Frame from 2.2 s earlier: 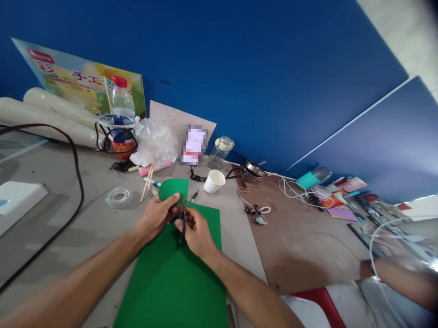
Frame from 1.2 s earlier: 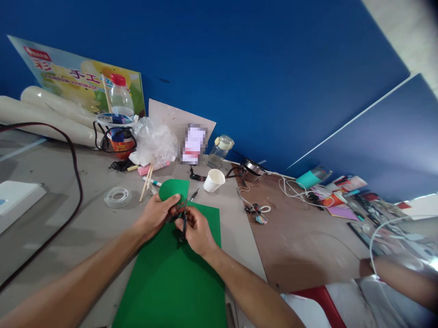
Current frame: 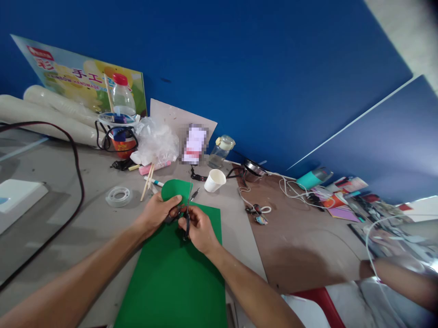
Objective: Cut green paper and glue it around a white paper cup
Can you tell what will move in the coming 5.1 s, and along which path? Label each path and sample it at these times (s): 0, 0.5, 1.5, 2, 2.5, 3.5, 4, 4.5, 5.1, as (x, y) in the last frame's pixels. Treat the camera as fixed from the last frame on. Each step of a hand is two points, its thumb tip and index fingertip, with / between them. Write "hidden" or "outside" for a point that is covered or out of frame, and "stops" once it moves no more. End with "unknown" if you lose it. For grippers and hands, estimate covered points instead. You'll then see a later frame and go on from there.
green paper circle: (176, 192) (175, 193) (175, 195) (174, 198) (174, 201) (175, 204) (174, 204) (167, 186) (174, 199)
black-handled scissors: (188, 218) (189, 216) (193, 216) (194, 218) (195, 218) (195, 217) (196, 217) (201, 206) (197, 211)
left hand: (184, 195)/(172, 210) (185, 196)/(171, 211) (182, 201)/(173, 212) (181, 204)/(170, 216) (180, 206)/(170, 217) (179, 211)/(169, 220) (179, 211)/(171, 220) (175, 190)/(172, 193) (179, 203)/(171, 211)
right hand: (176, 221)/(181, 212) (178, 221)/(182, 213) (184, 223)/(187, 217) (185, 227)/(188, 220) (187, 225)/(188, 220) (187, 225)/(189, 222) (189, 225)/(190, 221) (197, 210)/(193, 208) (191, 219)/(189, 213)

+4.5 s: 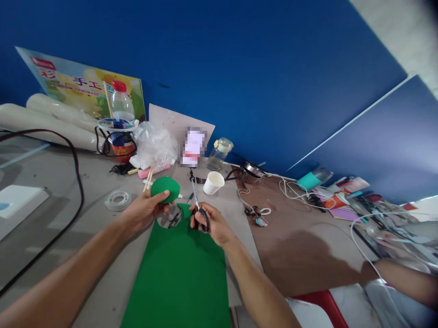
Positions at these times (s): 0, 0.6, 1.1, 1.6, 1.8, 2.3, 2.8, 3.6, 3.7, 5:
green paper circle: (166, 190) (172, 202) (172, 206) (172, 207) (171, 201) (168, 190) (173, 194) (184, 205) (184, 207) (176, 196)
black-handled scissors: (198, 209) (195, 214) (195, 217) (195, 217) (202, 206) (196, 211) (195, 212) (208, 201) (206, 203) (193, 215)
left hand: (173, 194)/(170, 196) (177, 206)/(169, 214) (178, 210)/(170, 218) (177, 211)/(171, 217) (177, 204)/(171, 209) (171, 190)/(171, 193) (178, 197)/(178, 197) (187, 213)/(186, 206) (188, 216)/(187, 207) (179, 194)/(175, 196)
right hand: (195, 213)/(192, 211) (189, 222)/(187, 216) (189, 225)/(187, 220) (189, 224)/(190, 221) (199, 210)/(193, 210) (190, 215)/(188, 211) (187, 216)/(188, 210) (197, 207)/(201, 198) (196, 207)/(201, 199) (183, 219)/(186, 213)

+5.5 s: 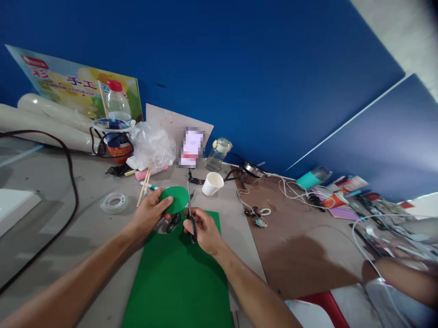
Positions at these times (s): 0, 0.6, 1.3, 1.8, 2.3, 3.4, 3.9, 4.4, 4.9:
green paper circle: (174, 200) (174, 200) (174, 202) (172, 204) (170, 207) (170, 199) (172, 197) (175, 206) (182, 215)
black-handled scissors: (191, 218) (190, 219) (191, 219) (193, 220) (192, 221) (200, 209) (197, 211) (197, 211) (200, 208)
left hand: (177, 197)/(171, 200) (177, 197)/(169, 202) (176, 201)/(169, 205) (175, 204)/(168, 207) (173, 207)/(168, 209) (171, 198)/(169, 201) (173, 198)/(172, 199) (175, 204)/(175, 205) (184, 213)/(186, 209)
right hand: (181, 223)/(184, 216) (181, 224)/(184, 218) (181, 224)/(185, 220) (183, 226)/(187, 221) (183, 229)/(187, 224) (197, 213)/(192, 212) (189, 217)/(189, 213) (190, 216)/(190, 209) (188, 216)/(195, 205)

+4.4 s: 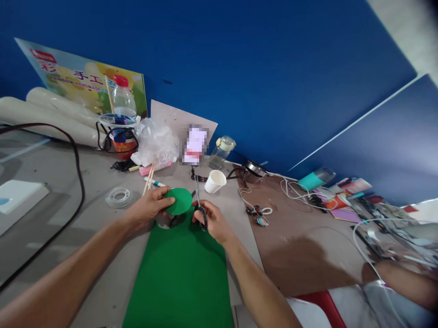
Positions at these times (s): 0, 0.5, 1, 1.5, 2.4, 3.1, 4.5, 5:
green paper circle: (178, 201) (185, 211) (175, 196) (174, 197) (174, 198) (172, 198) (172, 189) (172, 189)
black-handled scissors: (200, 208) (203, 205) (194, 215) (192, 218) (192, 216) (191, 217) (202, 200) (203, 199)
left hand: (178, 200)/(178, 201) (188, 209)/(189, 205) (183, 198)/(180, 199) (181, 199)/(177, 203) (181, 202)/(177, 206) (179, 202)/(175, 206) (162, 182)/(178, 187) (163, 183)/(178, 186)
right hand: (193, 212)/(193, 205) (191, 212)/(198, 201) (182, 222)/(188, 209) (182, 223)/(182, 214) (183, 220)/(184, 215) (181, 223)/(183, 220) (199, 210)/(201, 198) (199, 208)/(200, 198)

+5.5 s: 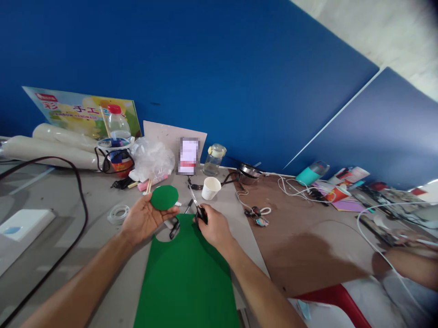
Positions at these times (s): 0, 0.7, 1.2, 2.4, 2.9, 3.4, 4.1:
green paper circle: (164, 198) (173, 205) (182, 206) (182, 213) (184, 211) (183, 209) (180, 210)
black-handled scissors: (198, 207) (197, 212) (195, 223) hidden hidden hidden hidden
left hand: (156, 194)/(170, 195) (176, 211)/(177, 205) (173, 209)/(173, 193) (178, 214)/(181, 207) (175, 214)/(183, 203) (177, 217)/(184, 203) (183, 211)/(179, 214)
right hand: (198, 218)/(199, 206) (198, 212)/(195, 208) (188, 206)/(189, 202) (188, 209)/(188, 206) (194, 204)/(189, 201) (190, 209)/(189, 205) (187, 212)/(187, 213)

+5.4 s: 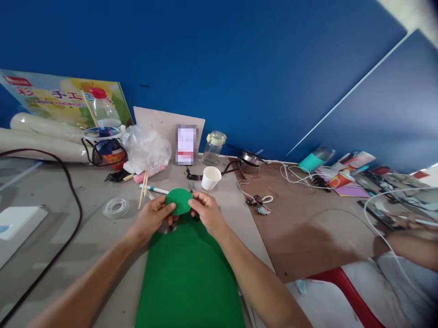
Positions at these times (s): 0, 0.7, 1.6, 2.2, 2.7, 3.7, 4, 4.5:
green paper circle: (179, 201) (180, 196) (185, 200) (184, 201) (185, 200) (174, 195) (168, 190) (159, 184)
white paper cup: (211, 178) (211, 178) (211, 178) (211, 178) (211, 178) (210, 179) (207, 176) (182, 198)
left hand: (180, 203)/(178, 205) (178, 204)/(175, 204) (180, 206)/(177, 211) (180, 203)/(180, 202) (181, 208)/(182, 200) (174, 198)/(171, 191) (166, 193)/(164, 186) (157, 189)/(156, 185)
right hand: (190, 199)/(190, 198) (186, 203)/(189, 199) (197, 204)/(186, 190) (194, 201)/(185, 197) (193, 199)/(191, 203) (210, 188)/(208, 176) (218, 178)/(219, 179) (189, 205)/(193, 202)

